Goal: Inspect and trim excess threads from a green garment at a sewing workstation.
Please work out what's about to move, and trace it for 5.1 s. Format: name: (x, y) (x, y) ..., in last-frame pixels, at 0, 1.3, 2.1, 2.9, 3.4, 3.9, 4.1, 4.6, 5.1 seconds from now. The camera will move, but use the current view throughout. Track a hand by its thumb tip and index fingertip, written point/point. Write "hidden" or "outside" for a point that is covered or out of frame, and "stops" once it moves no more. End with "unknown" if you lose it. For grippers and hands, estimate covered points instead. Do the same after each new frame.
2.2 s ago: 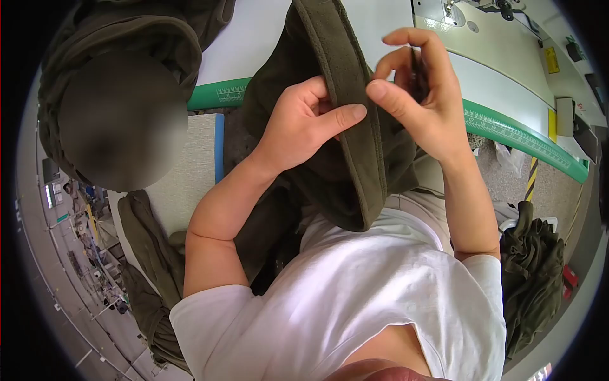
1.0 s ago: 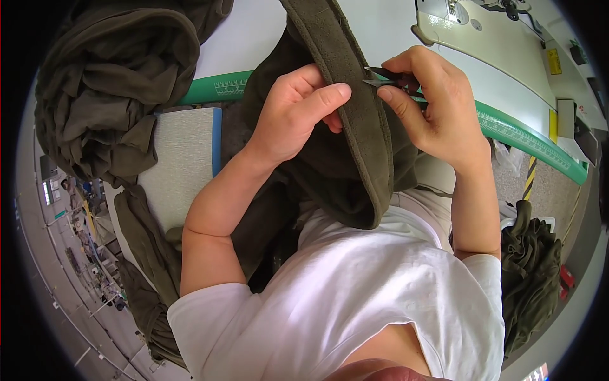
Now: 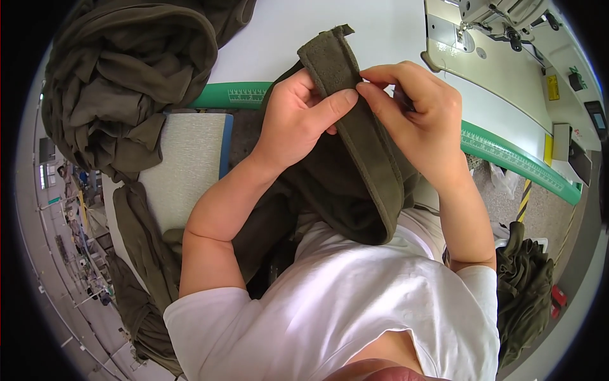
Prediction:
olive green fleece garment: (350, 157) (352, 162) (350, 155) (346, 151) (363, 126) (362, 133) (348, 111) (351, 141) (315, 52)
black thread snips: (402, 97) (397, 106) (448, 87) (410, 125) (425, 60) (424, 95) (406, 103) (430, 108) (494, 169)
left hand: (351, 94)/(351, 88) (355, 97)/(359, 93) (345, 83)/(350, 85) (315, 55)/(325, 59) (370, 141)/(372, 146) (364, 117)/(372, 119) (370, 141)/(365, 143) (368, 87)/(381, 95) unknown
right hand: (370, 84)/(374, 78) (377, 97)/(383, 98) (407, 87)/(413, 87) (382, 120)/(393, 130) (389, 54)/(395, 72) (397, 91)/(401, 102) (386, 107)/(393, 117) (412, 110)/(408, 122) (494, 149)/(479, 162)

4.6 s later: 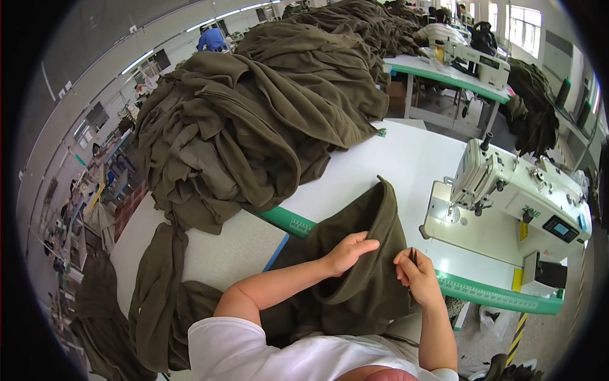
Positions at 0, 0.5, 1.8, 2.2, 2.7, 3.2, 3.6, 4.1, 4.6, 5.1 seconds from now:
olive green fleece garment: (362, 271) (361, 220) (363, 245) (365, 239) (367, 246) (360, 251) (368, 247) (371, 251) stops
black thread snips: (413, 257) (449, 290) (409, 268) (418, 274) (417, 287) (417, 292) (430, 286) (441, 287) (464, 273) (459, 278)
left hand: (379, 242)/(386, 248) (369, 73)/(380, 77) (363, 240)/(368, 242) (390, 243)/(394, 244) (404, 249)/(402, 252) (399, 234)/(401, 237) (398, 241)/(400, 233) (407, 271)/(406, 251) (412, 278)/(414, 262) (411, 279)/(412, 262)
right hand: (402, 258)/(398, 265) (447, 276)/(439, 287) (395, 266)/(391, 263) (401, 271)/(397, 272) (403, 281)/(406, 282) (397, 293)/(403, 289) (407, 286)/(412, 283) (423, 277)/(430, 274) (447, 265)/(450, 267) (463, 264)/(460, 267)

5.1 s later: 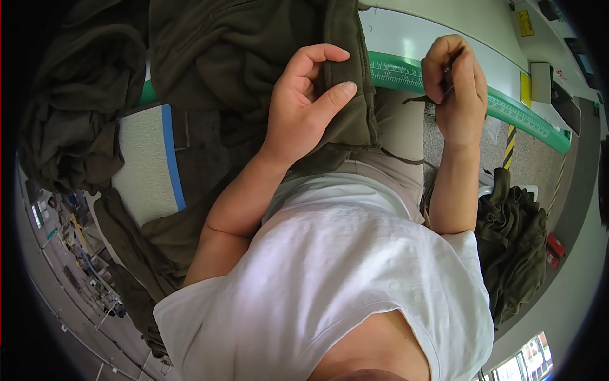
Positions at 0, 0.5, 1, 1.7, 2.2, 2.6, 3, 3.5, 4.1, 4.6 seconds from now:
olive green fleece garment: (262, 67) (262, 69) (263, 67) (260, 67) (261, 70) (262, 70) (265, 66) (266, 58) (284, 44) (280, 48)
black thread snips: (448, 78) (455, 96) (386, 110) (383, 105) (426, 87) (437, 68) (412, 68) (464, 70) (354, 83) (374, 78)
left hand: (353, 86)/(344, 55) (355, 88)/(349, 59) (347, 81)/(336, 46) (345, 52)/(311, 10) (342, 56)/(311, 15) (345, 71)/(311, 23) (344, 87)/(313, 37) (327, 93)/(296, 50) (308, 82)/(280, 42) (272, 68)/(244, 35)
right hand: (450, 52)/(444, 57) (416, 80)/(421, 73) (353, 118)/(372, 116) (356, 89)/(367, 90) (393, 64)/(404, 75) (404, 51)/(409, 59) (382, 45)/(378, 59) (465, 46)/(454, 46) (328, 76)/(336, 78) (376, 52)/(382, 41)

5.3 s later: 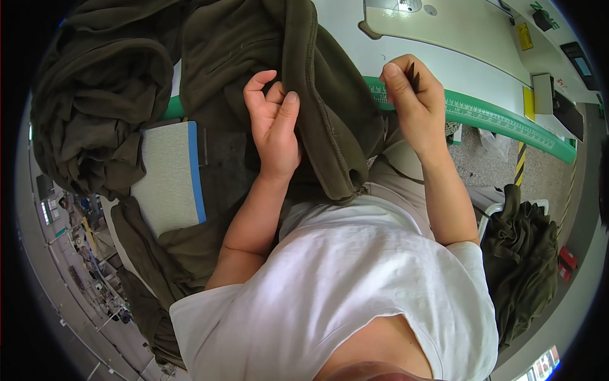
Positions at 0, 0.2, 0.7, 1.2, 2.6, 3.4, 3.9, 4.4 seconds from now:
olive green fleece garment: (300, 86) (301, 89) (299, 93) (299, 98) (300, 85) (287, 87) (282, 91) (271, 86)
black thread snips: (412, 79) (377, 101) (367, 113) (356, 126) (380, 43) (483, 91) (528, 129) (324, 86)
left hand: (294, 94)/(275, 70) (284, 92)/(271, 69) (286, 89)/(278, 72) (284, 92)/(278, 78) (312, 31)/(296, 13) (287, 110)/(304, 60) (279, 115)/(289, 54) (275, 103)/(279, 64)
right hand: (373, 75)/(378, 85) (351, 90)/(353, 101) (319, 139)/(325, 140) (330, 125)/(337, 136) (359, 35)/(358, 31) (308, 41)/(314, 44) (514, 105)/(515, 95) (293, 90)/(295, 85)

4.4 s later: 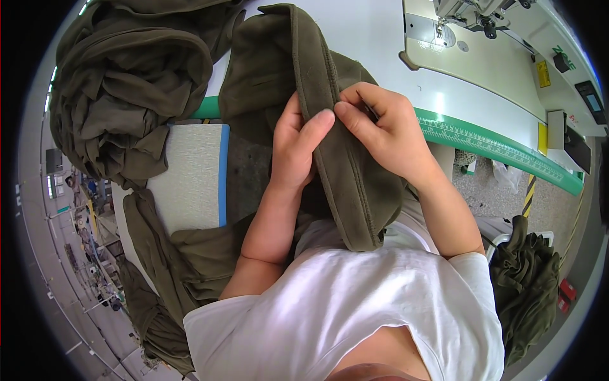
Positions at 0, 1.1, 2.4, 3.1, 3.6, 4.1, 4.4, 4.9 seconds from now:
olive green fleece garment: (322, 105) (333, 102) (336, 127) (339, 127) (339, 129) (335, 123) (331, 130) (334, 132)
black thread snips: (371, 112) (414, 101) (392, 108) (385, 98) (397, 76) (394, 99) (365, 106) (358, 106)
left hand: (326, 122)/(330, 84) (344, 110)/(351, 95) (347, 109)/(352, 98) (340, 98)/(348, 89) (343, 102)/(351, 92) (327, 99)/(340, 89) (316, 101)/(319, 94) (329, 115)/(325, 128)
right hand: (342, 112)/(344, 107) (386, 100)/(388, 97) (362, 113)/(366, 116) (388, 106)/(395, 93) (383, 92)/(387, 79) (363, 104)/(372, 100) (335, 118)/(344, 122) (337, 112)/(340, 121)

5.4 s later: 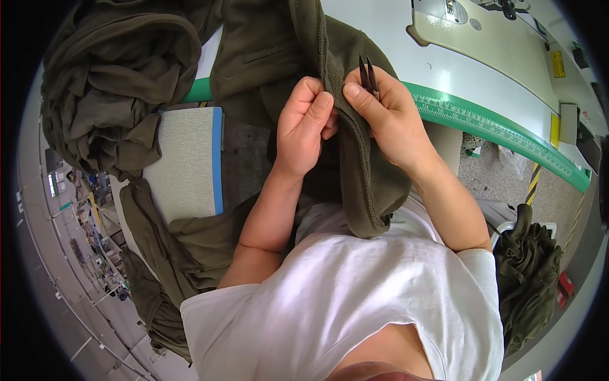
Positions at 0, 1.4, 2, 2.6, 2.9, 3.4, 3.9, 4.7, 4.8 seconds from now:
olive green fleece garment: (341, 110) (340, 107) (342, 106) (327, 108) (323, 102) (329, 111) (337, 112) (323, 123) (319, 121)
black thread snips: (369, 80) (364, 92) (396, 96) (548, 158) (541, 140) (529, 116) (549, 135) (551, 192) (562, 194)
left hand: (323, 91)/(327, 102) (329, 91)/(331, 102) (334, 89)/(336, 102) (310, 90)/(305, 102) (317, 104)/(305, 112) (302, 121)/(291, 126) (303, 116)/(289, 120) (252, 55)/(249, 55) (246, 46)/(242, 41)
right hand: (347, 85)/(348, 97) (371, 101)/(375, 86) (395, 108)/(392, 87) (588, 152)/(585, 134) (349, 86)/(337, 82) (567, 98)/(571, 104) (540, 128)/(536, 122) (545, 186)/(545, 188) (557, 183)/(557, 185)

